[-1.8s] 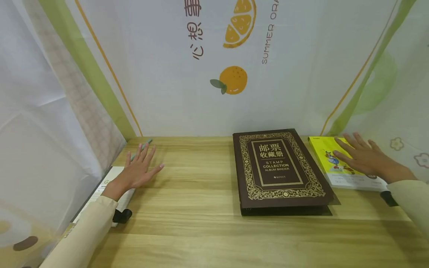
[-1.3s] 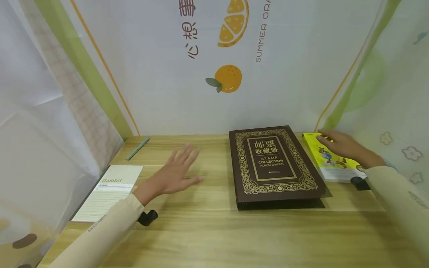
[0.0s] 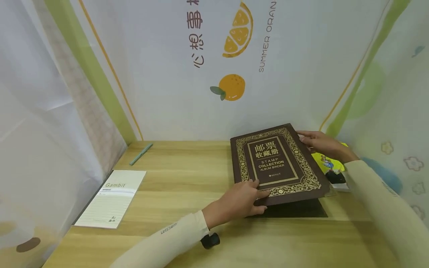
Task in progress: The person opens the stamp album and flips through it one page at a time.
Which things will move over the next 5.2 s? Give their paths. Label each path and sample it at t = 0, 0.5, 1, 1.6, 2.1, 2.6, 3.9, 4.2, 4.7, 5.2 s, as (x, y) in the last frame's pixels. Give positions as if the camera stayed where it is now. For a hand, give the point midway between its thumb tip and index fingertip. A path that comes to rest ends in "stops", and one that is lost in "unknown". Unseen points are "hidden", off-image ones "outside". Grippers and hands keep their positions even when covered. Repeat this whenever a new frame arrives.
brown stamp album binder: (277, 167) (273, 163) (266, 161) (260, 169) (253, 175) (241, 177) (235, 180) stops
left hand: (270, 201) (263, 198) (264, 157) (257, 124) (216, 125) (179, 144) (153, 183) (154, 187) (160, 193) (163, 195)
right hand: (300, 134) (290, 121) (269, 104) (255, 105) (278, 153) (280, 163) stops

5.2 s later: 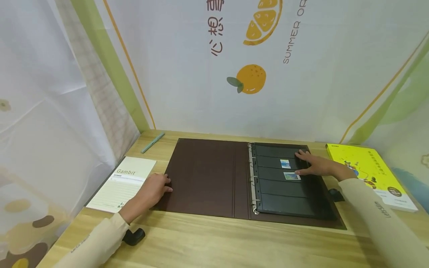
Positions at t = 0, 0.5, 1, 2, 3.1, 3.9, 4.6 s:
left hand: (171, 188) (214, 194) (230, 197) (230, 197) unknown
right hand: (296, 165) (297, 165) (302, 163) (302, 161) (307, 153) (312, 140) (264, 112)

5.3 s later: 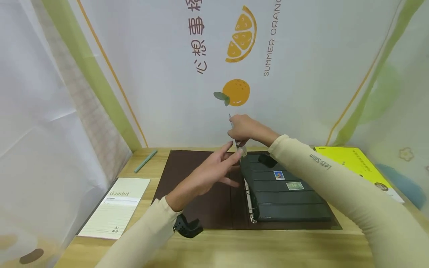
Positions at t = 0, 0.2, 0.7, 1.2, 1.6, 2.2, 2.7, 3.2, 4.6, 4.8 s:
left hand: (237, 150) (240, 150) (224, 155) (206, 168) (199, 179) (197, 177) (196, 182) (193, 191) (220, 203) (222, 204)
right hand: (230, 126) (230, 126) (247, 122) (289, 159) (291, 166) (291, 165) (291, 165) (291, 165) (289, 162) (293, 158)

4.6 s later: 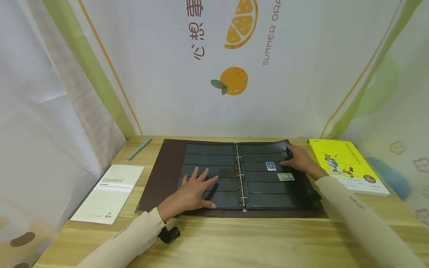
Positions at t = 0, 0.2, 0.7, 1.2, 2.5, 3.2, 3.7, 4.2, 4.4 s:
right hand: (284, 154) (288, 150) (295, 148) (292, 133) (239, 117) (230, 118) (265, 118) (280, 150) (276, 156)

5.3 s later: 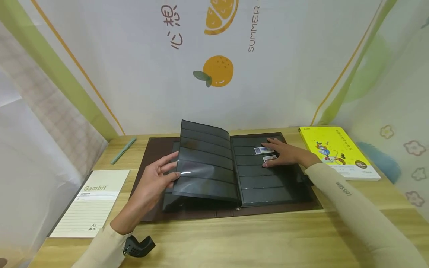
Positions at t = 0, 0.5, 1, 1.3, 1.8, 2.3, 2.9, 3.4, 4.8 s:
left hand: (178, 163) (160, 174) (164, 184) (165, 186) (205, 185) (216, 190) stops

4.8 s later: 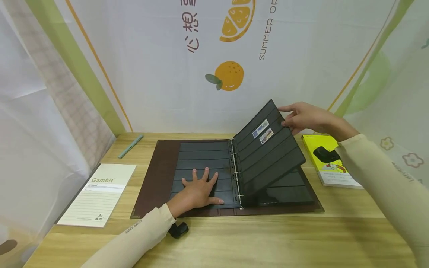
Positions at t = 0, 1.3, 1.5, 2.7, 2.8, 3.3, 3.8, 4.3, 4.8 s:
left hand: (220, 188) (223, 175) (240, 142) (187, 154) (183, 158) (178, 174) (179, 183) (203, 186) (216, 191)
right hand: (280, 115) (241, 109) (235, 111) (277, 145) (279, 152) (279, 154) (278, 153) (278, 151) (277, 149)

